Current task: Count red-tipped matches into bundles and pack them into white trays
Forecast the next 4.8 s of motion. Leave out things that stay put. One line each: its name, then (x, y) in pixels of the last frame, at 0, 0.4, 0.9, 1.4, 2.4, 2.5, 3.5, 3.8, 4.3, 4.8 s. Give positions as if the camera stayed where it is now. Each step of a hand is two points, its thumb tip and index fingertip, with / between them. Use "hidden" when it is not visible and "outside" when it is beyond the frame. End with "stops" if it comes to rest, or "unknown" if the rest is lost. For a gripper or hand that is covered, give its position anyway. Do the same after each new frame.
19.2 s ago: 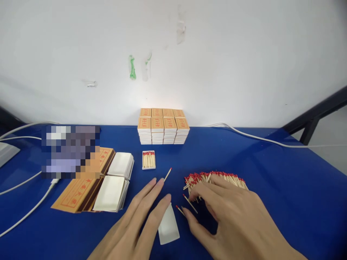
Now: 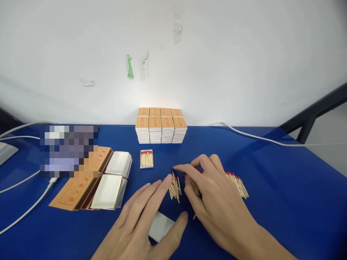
red-tipped match: hidden hidden hidden hidden hidden hidden (187, 183) (186, 182) (182, 180) (181, 179)
left hand: (151, 224)/(188, 211) (159, 223)/(183, 199) (148, 228)/(164, 206) (162, 239)/(167, 200) outside/(164, 205) outside/(163, 205) (171, 251)/(165, 203) (172, 251)/(166, 203) (176, 249)/(170, 190) (164, 240)/(172, 197)
right hand: (190, 176)/(177, 171) (191, 179)/(178, 180) (193, 178)/(186, 187) (197, 181)/(194, 187) (194, 180)/(184, 178) (193, 183)/(182, 185) (193, 176)/(192, 178) (193, 179)/(192, 180) (189, 179)/(192, 181) (188, 177)/(191, 183)

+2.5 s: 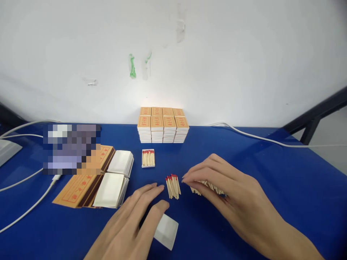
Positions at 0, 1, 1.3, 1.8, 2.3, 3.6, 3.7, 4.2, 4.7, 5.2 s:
red-tipped match: hidden (189, 183) (188, 182) (184, 179) (183, 178) (186, 188) (186, 188) (187, 189) (183, 179) (185, 180)
left hand: outside/(165, 204) (172, 250)/(167, 202) (173, 251)/(167, 202) (177, 249)/(172, 190) (165, 239)/(174, 196) (162, 238)/(172, 197) (165, 241)/(172, 197) (163, 238)/(173, 196) (156, 229)/(174, 197) (165, 240)/(173, 197)
right hand: (196, 182)/(184, 184) (195, 176)/(194, 177) (195, 179)/(194, 179) (191, 178)/(194, 180) (190, 177)/(192, 183) (193, 175)/(188, 182) (193, 176)/(189, 182) (190, 176)/(184, 179) (190, 180)/(194, 190) (192, 182)/(196, 193)

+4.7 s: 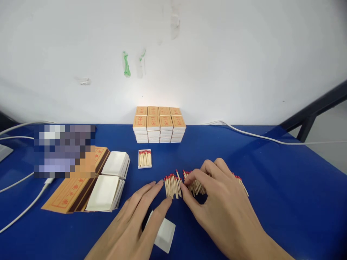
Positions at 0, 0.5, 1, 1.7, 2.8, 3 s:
left hand: (154, 231)/(170, 198) (163, 242)/(170, 198) (165, 244)/(170, 198) (160, 238)/(170, 198) (157, 234)/(169, 199) (167, 247)/(169, 199)
right hand: (187, 180)/(191, 191) (189, 183)/(193, 193) (191, 183)/(195, 195) (192, 191)/(195, 201) (185, 180)/(183, 189) (190, 173)/(191, 180)

